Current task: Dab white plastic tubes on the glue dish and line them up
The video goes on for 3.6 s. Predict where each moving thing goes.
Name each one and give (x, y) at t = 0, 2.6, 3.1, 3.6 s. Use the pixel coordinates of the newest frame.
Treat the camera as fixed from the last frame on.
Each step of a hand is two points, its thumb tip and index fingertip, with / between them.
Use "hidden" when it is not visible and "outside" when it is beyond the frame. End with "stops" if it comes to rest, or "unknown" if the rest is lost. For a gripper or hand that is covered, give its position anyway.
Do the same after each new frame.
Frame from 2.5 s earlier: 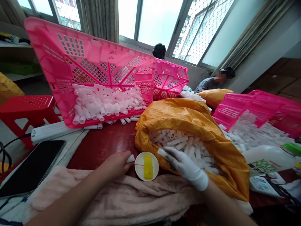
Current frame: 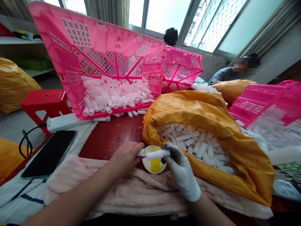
large pink plastic crate of tubes: (108, 66) (115, 61) stops
left hand: (141, 155)/(143, 150) (81, 78)/(80, 72) (81, 75)/(79, 70) (81, 77)/(81, 73)

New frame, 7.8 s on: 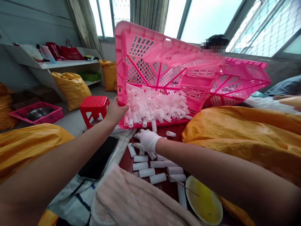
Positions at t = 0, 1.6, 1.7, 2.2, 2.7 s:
large pink plastic crate of tubes: (162, 78) (163, 89) (163, 89) (167, 91) (165, 90)
long white power strip: hidden (115, 128) (116, 129) (117, 126) (120, 119)
left hand: (127, 107)/(125, 101) (116, 134)/(121, 124) (115, 134)/(121, 123) (111, 133)/(121, 120) (122, 125)/(116, 116)
right hand: (131, 145)/(135, 138) (160, 141)/(155, 136) (158, 139)/(154, 134) (115, 105)/(126, 103) (118, 104)/(126, 102)

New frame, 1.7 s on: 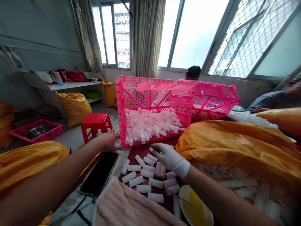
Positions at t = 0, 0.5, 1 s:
long white power strip: (117, 143) (118, 141) (120, 134)
left hand: (116, 148)/(121, 138) (113, 147)/(121, 135) (122, 140)/(117, 131)
right hand: (153, 150)/(149, 147) (118, 123)/(126, 121) (120, 122)/(126, 120)

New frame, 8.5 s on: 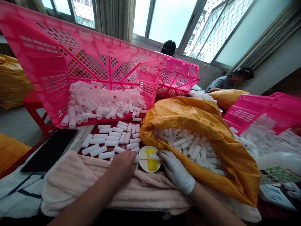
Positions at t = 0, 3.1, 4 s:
left hand: (133, 160)/(133, 161) (134, 157)/(138, 150) (139, 157)/(137, 154)
right hand: (162, 162)/(157, 155) (181, 137)/(179, 136) (187, 148)/(183, 138)

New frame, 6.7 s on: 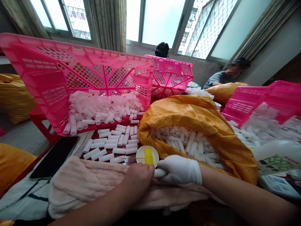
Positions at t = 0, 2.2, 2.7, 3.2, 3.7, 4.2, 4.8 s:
short white plastic tube: hidden (131, 157) (135, 154) (135, 157) (135, 155) (136, 157) (142, 169)
white plastic tube: hidden hidden (151, 150) (150, 155) (151, 161) (150, 154) (153, 163)
left hand: (150, 172)/(148, 174) (126, 159)/(127, 158) (133, 157)/(132, 157) (132, 158)/(132, 159) (133, 158)/(131, 159) (135, 158)/(133, 158) (141, 172)/(141, 169)

